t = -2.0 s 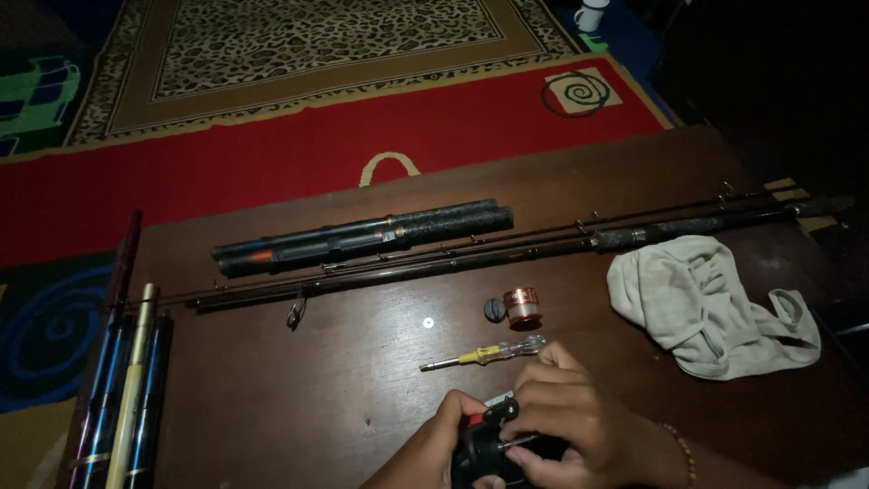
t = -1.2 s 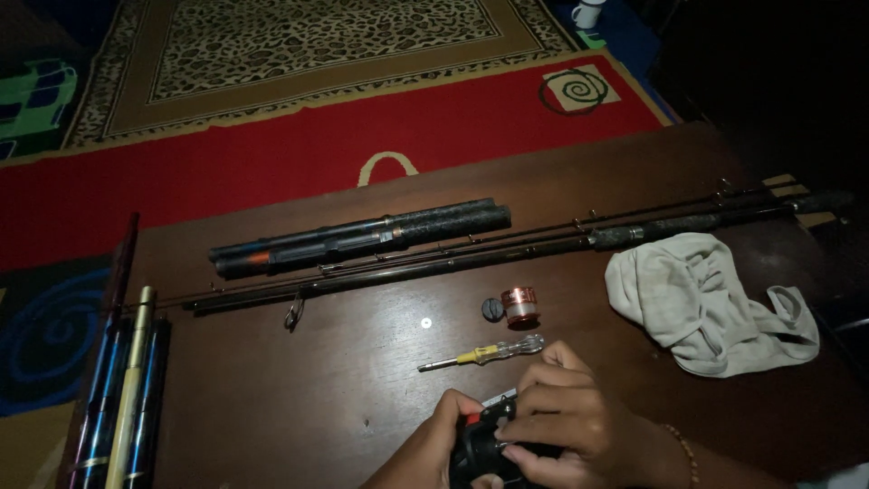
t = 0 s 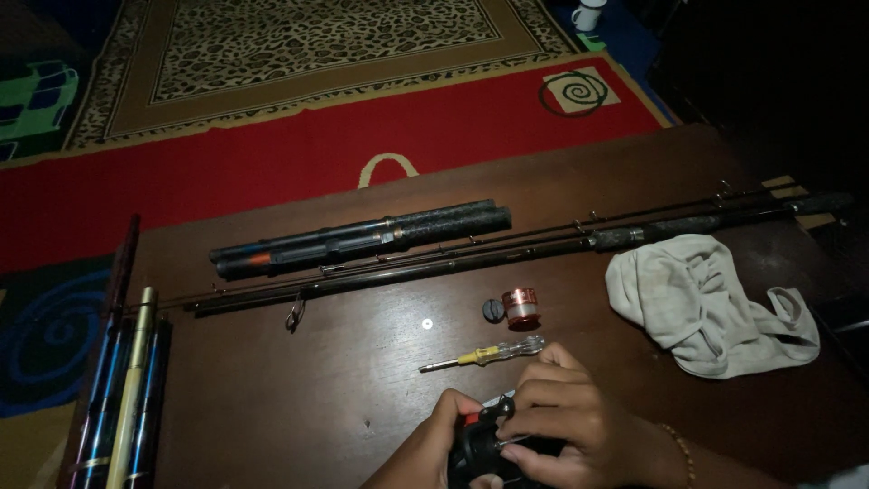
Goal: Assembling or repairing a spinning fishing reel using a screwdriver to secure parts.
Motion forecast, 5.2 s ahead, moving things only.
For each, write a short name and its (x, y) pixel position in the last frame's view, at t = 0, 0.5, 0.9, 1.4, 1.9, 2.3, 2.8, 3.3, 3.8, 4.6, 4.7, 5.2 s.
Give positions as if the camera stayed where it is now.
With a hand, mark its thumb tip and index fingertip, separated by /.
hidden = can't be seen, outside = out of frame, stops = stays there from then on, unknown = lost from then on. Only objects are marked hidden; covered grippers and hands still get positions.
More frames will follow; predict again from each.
left hand: (496, 480)/(480, 419) (498, 481)/(481, 421) (505, 479)/(481, 420) (504, 480)/(482, 422) (506, 478)/(482, 418) (509, 476)/(486, 420) (509, 481)/(486, 421) (509, 483)/(486, 417) (507, 481)/(488, 418) (510, 483)/(490, 421) (509, 483)/(488, 423) (513, 484)/(494, 429)
right hand: (507, 449)/(506, 446) (510, 453)/(501, 442) (510, 454)/(502, 440) (509, 450)/(505, 447) (509, 449)/(508, 440) (506, 450)/(511, 442) (515, 453)/(513, 447) (519, 451)/(508, 443) (517, 453)/(511, 445) (520, 460)/(512, 446) stops

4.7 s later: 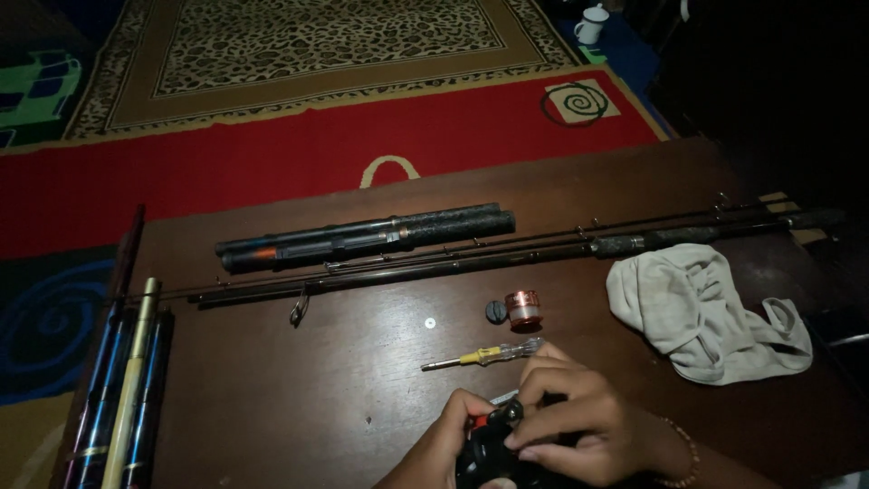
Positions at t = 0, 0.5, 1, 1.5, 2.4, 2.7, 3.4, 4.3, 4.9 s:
black spinning fishing reel: (502, 450) (504, 453) (503, 455) (504, 457) (502, 461) stops
left hand: (510, 482)/(490, 422) (515, 482)/(496, 428) (517, 482)/(495, 430) (511, 475)/(497, 427) (510, 478)/(498, 431) (502, 472)/(494, 442) (502, 480)/(495, 442) (498, 480)/(496, 440) (502, 486)/(498, 431)
right hand: (524, 454)/(514, 451) (528, 454)/(517, 454) (522, 455)/(518, 452) (517, 461)/(521, 449) (532, 462)/(515, 449) (566, 470)/(539, 459) (548, 470)/(532, 467) (533, 476)/(529, 463) (531, 467)/(522, 458)

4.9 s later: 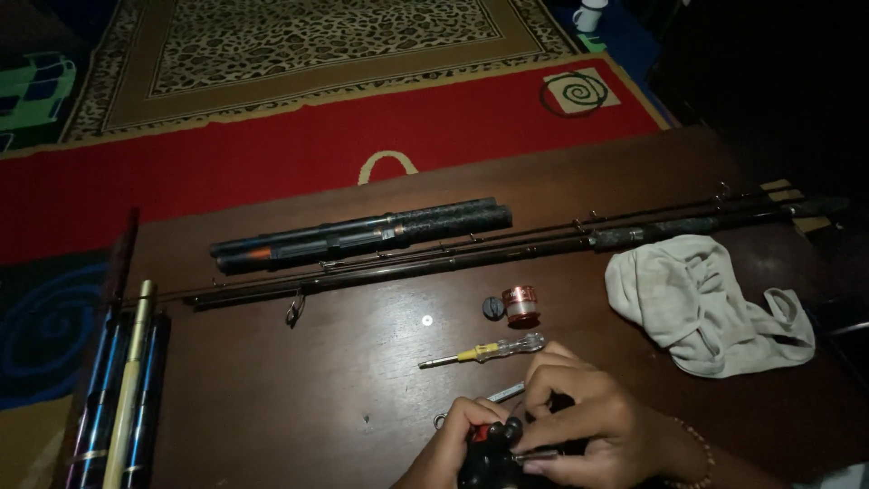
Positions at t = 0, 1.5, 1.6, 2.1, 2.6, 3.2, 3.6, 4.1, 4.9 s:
black spinning fishing reel: (501, 460) (485, 440) (482, 437) stops
left hand: (498, 483)/(495, 427) (458, 480)/(449, 394) (481, 451)/(454, 396) (475, 446)/(456, 392) (473, 455)/(459, 401) (477, 458)/(451, 416) stops
right hand: (527, 464)/(518, 456) (494, 417)/(479, 403) (489, 416)/(477, 402) (489, 419)/(466, 408) (487, 418)/(471, 409) (491, 428)/(472, 417) (492, 430)/(474, 419) (495, 429)/(476, 421) (494, 428)/(486, 419)

